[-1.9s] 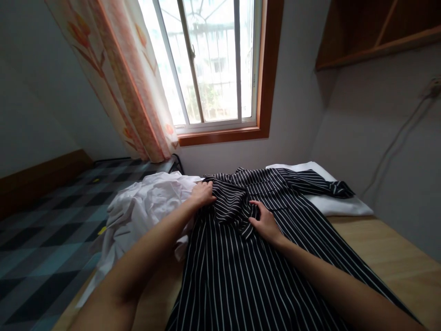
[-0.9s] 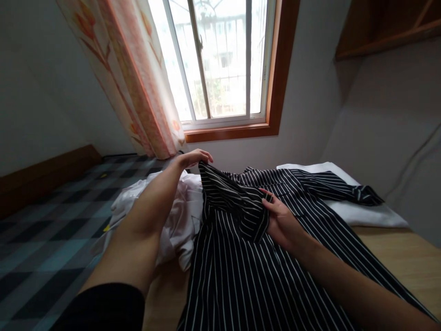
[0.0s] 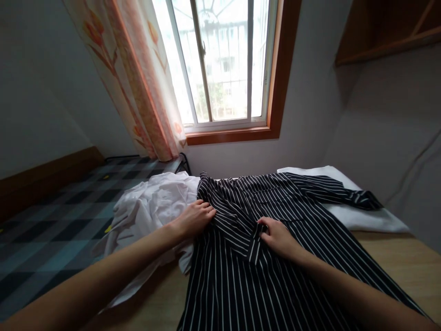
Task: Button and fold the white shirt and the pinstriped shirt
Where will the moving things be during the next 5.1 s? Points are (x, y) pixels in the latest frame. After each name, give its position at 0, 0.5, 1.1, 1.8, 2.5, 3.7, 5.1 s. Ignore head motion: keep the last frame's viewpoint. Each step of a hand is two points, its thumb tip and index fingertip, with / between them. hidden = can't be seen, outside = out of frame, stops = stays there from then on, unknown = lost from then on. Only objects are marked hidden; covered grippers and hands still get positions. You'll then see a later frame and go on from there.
black pinstriped shirt: (272, 262) (274, 255) (283, 260) (288, 252) (298, 276) (284, 271) (281, 255)
left hand: (210, 221)/(217, 220) (244, 230)/(242, 208) (256, 221)/(246, 207) (226, 185)/(224, 182) (258, 291)/(260, 249) (206, 193)/(207, 191) (248, 193)/(243, 185)
right hand: (258, 233)/(254, 227) (287, 186)/(285, 186) (329, 182)/(326, 183) (316, 181)/(312, 176) outside/(354, 313) (258, 239)/(250, 228) (277, 180)/(283, 176)

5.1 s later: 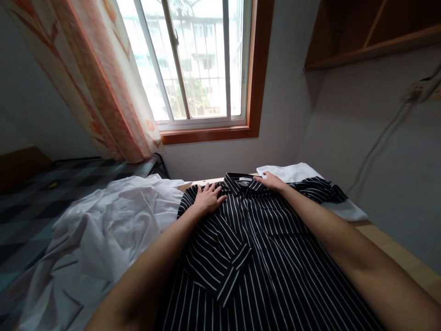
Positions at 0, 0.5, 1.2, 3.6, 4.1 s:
black pinstriped shirt: (262, 257) (257, 255) (265, 258) (276, 276) (272, 275)
left hand: (227, 195)/(222, 187) (220, 193)/(210, 187) (248, 214)/(240, 197) (274, 245)/(267, 215) outside/(319, 280)
right hand: (256, 180)/(262, 176) (256, 173)/(258, 169) (313, 187)/(312, 174) (306, 185)/(303, 186) (272, 200)/(274, 189)

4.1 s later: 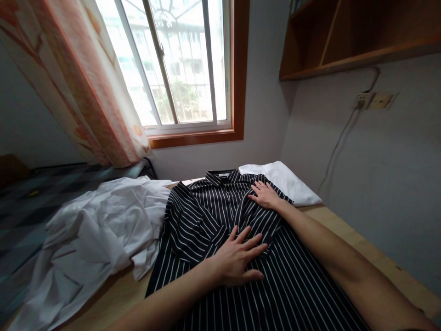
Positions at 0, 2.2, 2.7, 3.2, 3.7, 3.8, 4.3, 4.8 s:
black pinstriped shirt: (245, 253) (243, 257) (252, 259) (256, 256) (246, 252) (245, 247) (246, 242) (245, 243)
left hand: (268, 281)/(274, 247) (179, 190)/(180, 182) (210, 176)/(206, 172) (226, 178)/(221, 178) (225, 212)/(221, 199) (221, 204)/(218, 194) (220, 199)/(215, 189) (217, 193)/(213, 186)

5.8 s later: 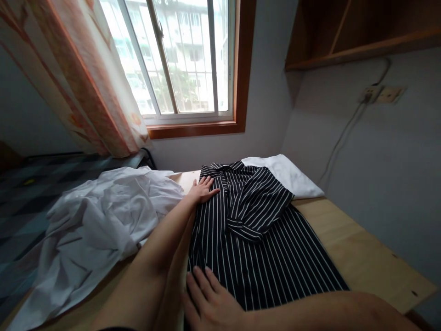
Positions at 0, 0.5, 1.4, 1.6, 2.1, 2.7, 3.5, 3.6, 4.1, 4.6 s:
black pinstriped shirt: (248, 239) (252, 255) (251, 235) (252, 232) (234, 233) (226, 229) (229, 216) (228, 216) (227, 224) (228, 248)
left hand: (219, 189)/(214, 179) (222, 201)/(220, 190) (279, 181)/(272, 174) (292, 181)/(279, 184) (246, 170)/(246, 169) (224, 185)/(226, 180) (232, 161)/(233, 163) (236, 167)/(237, 166) (237, 189)/(238, 180) (234, 191)/(237, 181)
right hand: (182, 328)/(177, 291) outside (300, 236)/(300, 215) (308, 262)/(299, 233) unknown

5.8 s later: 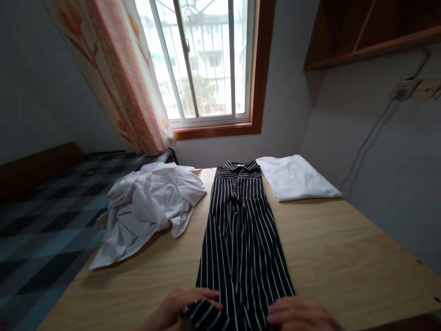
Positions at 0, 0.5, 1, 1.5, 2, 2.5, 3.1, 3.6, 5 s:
black pinstriped shirt: hidden hidden (246, 240) (245, 242) (245, 239) (246, 237) (244, 240) (245, 239) (259, 216)

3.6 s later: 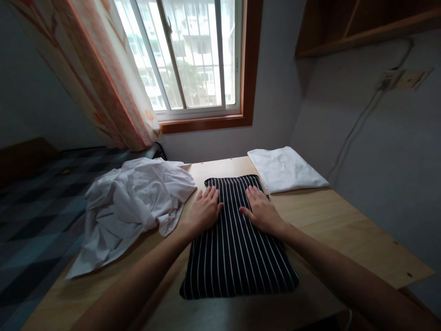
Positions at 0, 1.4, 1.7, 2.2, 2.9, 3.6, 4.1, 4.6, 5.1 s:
black pinstriped shirt: (236, 234) (250, 211) (275, 135) (283, 165) (286, 170) stops
crumpled white shirt: (134, 204) (134, 204) (134, 204) (134, 204) (134, 204) (127, 206) (149, 215) (207, 239) (214, 244)
left hand: (224, 206)/(222, 193) (218, 204)/(222, 192) (245, 127)/(249, 126) (269, 177)/(259, 166) (274, 205)/(271, 190) (166, 194)/(150, 183) (206, 207)/(198, 216) (207, 227)/(201, 208) (204, 219)/(199, 217)
right hand: (240, 210)/(244, 192) (270, 180)/(266, 177) (296, 115)/(285, 112) (304, 164)/(304, 160) (275, 175)/(279, 169) (276, 185)/(277, 180) (238, 202)/(237, 194) (247, 200)/(247, 199) (252, 219)/(249, 215)

